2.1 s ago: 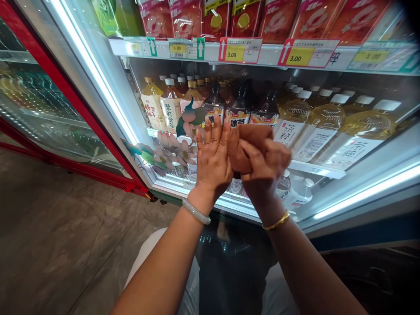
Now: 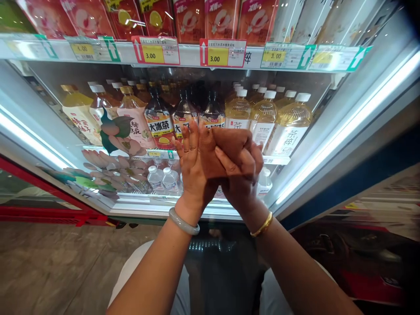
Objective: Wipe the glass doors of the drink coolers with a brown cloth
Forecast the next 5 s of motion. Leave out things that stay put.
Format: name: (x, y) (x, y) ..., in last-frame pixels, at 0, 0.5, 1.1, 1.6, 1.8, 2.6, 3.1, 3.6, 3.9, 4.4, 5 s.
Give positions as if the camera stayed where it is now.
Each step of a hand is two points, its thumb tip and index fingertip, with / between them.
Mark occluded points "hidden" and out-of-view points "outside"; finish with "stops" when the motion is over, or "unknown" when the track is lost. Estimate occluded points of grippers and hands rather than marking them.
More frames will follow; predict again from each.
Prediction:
brown cloth: (224, 149) (221, 161) (249, 153) (271, 148) (252, 160) (296, 147) (303, 148) (314, 147) (288, 153) (291, 152) (303, 148)
left hand: (217, 155)/(205, 124) (214, 165)/(200, 139) (223, 166)/(216, 139) (230, 167)/(228, 138) (239, 167)/(235, 138) (243, 168)/(248, 139) (249, 169)/(256, 142) (252, 172)/(260, 143) (256, 172)/(260, 143) (302, 197)/(313, 161) (299, 170)/(297, 140)
right hand: (226, 161)/(223, 150) (223, 170)/(217, 161) (245, 165)/(243, 156) (262, 161)/(262, 150) (254, 170)/(252, 159) (276, 164)/(284, 148) (280, 164)/(296, 145) (288, 162)/(308, 142) (282, 165)/(286, 150) (274, 170)/(274, 154) (330, 170)/(318, 143)

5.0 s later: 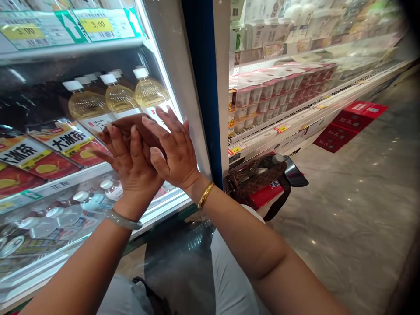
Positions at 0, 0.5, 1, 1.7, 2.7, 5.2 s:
brown cloth: (133, 133) (144, 154) (136, 149) (127, 138) (132, 149) hidden
left hand: (160, 151)/(134, 127) (164, 168)/(151, 144) (148, 163)/(139, 139) (140, 156)/(117, 121) (145, 161)/(136, 138) unknown
right hand: (156, 145)/(147, 123) (156, 143)/(144, 123) (153, 144)/(146, 120) (162, 141)/(145, 123) (160, 141)/(145, 121) (153, 151)/(135, 129)

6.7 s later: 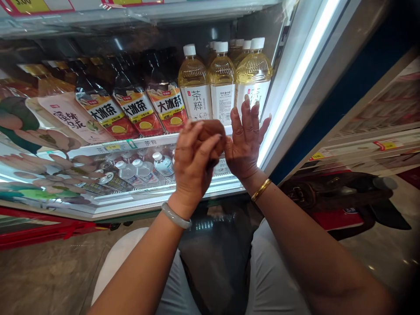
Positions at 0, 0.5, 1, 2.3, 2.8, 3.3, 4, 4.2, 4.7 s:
brown cloth: (210, 140) (215, 143) (214, 145) (200, 140) (211, 144) (208, 148) (178, 137) (191, 146) (188, 149)
left hand: (211, 150)/(216, 135) (216, 152)/(223, 139) (215, 152)/(222, 142) (202, 149)/(208, 136) (210, 151)/(216, 141) (206, 153)/(213, 144) (184, 150)/(187, 137) (193, 156)/(196, 143) (188, 157)/(191, 146)
right hand: (227, 138)/(231, 108) (228, 138)/(232, 108) (229, 137)/(233, 107) (228, 139)/(231, 109) (229, 139)/(233, 110) (226, 140)/(234, 111) (224, 140)/(232, 108) (214, 141)/(214, 111) (207, 141)/(209, 111)

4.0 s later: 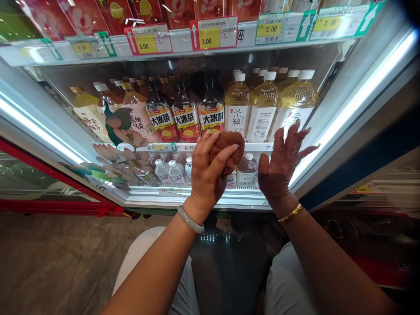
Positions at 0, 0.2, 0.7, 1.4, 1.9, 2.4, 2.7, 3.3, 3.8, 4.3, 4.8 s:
brown cloth: (227, 149) (235, 158) (232, 160) (200, 147) (201, 150) (201, 148) (214, 154) (191, 143) (192, 144) (195, 145) (200, 148)
left hand: (228, 160)/(237, 150) (234, 166)/(242, 156) (230, 167)/(237, 157) (207, 159)/(211, 146) (207, 160)/(212, 150) (205, 157)/(209, 146) (216, 163)/(220, 154) (199, 155)/(201, 143) (202, 156)/(201, 143) (204, 156)/(203, 143) (205, 157)/(207, 145)
right hand: (263, 156)/(279, 129) (254, 156)/(261, 129) (248, 155)/(256, 129) (239, 156)/(243, 131) stops

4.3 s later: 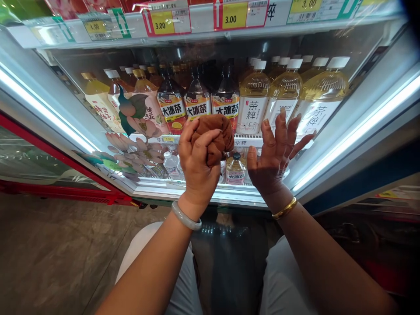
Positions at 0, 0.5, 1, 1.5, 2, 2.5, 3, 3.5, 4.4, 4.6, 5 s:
brown cloth: (213, 136) (218, 140) (218, 142) (227, 146) (226, 144) (227, 143) (229, 149) (213, 155) (220, 147) (216, 154) (212, 156)
left hand: (221, 149)/(223, 135) (223, 150)/(226, 137) (226, 154)/(228, 141) (230, 157)/(238, 145) (229, 155)/(237, 141) (231, 153)/(237, 138) (232, 159)/(223, 132) (212, 157)/(202, 127) (205, 161)/(192, 119) (208, 162)/(196, 122) (200, 156)/(192, 124)
right hand: (255, 151)/(261, 123) (256, 150)/(264, 123) (256, 149)/(264, 122) (256, 149)/(263, 122) (255, 150)/(262, 123) (255, 150)/(263, 123) (227, 168)/(223, 146) (212, 170)/(205, 157) (210, 161)/(208, 154) (210, 165)/(206, 160) (208, 162)/(202, 156)

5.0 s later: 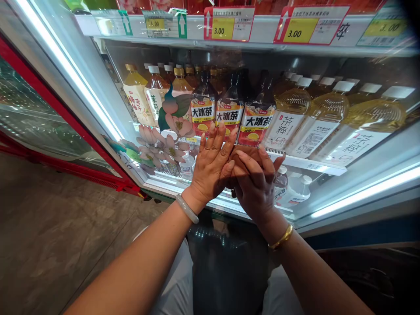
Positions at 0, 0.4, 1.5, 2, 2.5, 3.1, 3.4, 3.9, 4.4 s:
brown cloth: (243, 166) (245, 163) (269, 155) (276, 156) (309, 154) (299, 164) (289, 167) (291, 169) (297, 169)
left hand: (233, 165)/(235, 131) (228, 150)/(221, 123) (229, 154)/(239, 131) (235, 156)/(248, 133) (249, 159)/(262, 136) (262, 162)/(278, 140) (266, 163)/(279, 139) (271, 165)/(285, 140) (270, 166)/(291, 145)
right hand: (237, 172)/(233, 165) (243, 171)/(239, 162) (256, 166)/(256, 156) (257, 169)/(261, 157) (288, 167)/(289, 155) (284, 176)/(282, 164) (267, 180)/(273, 167) (273, 180)/(277, 169) (284, 180)/(286, 170)

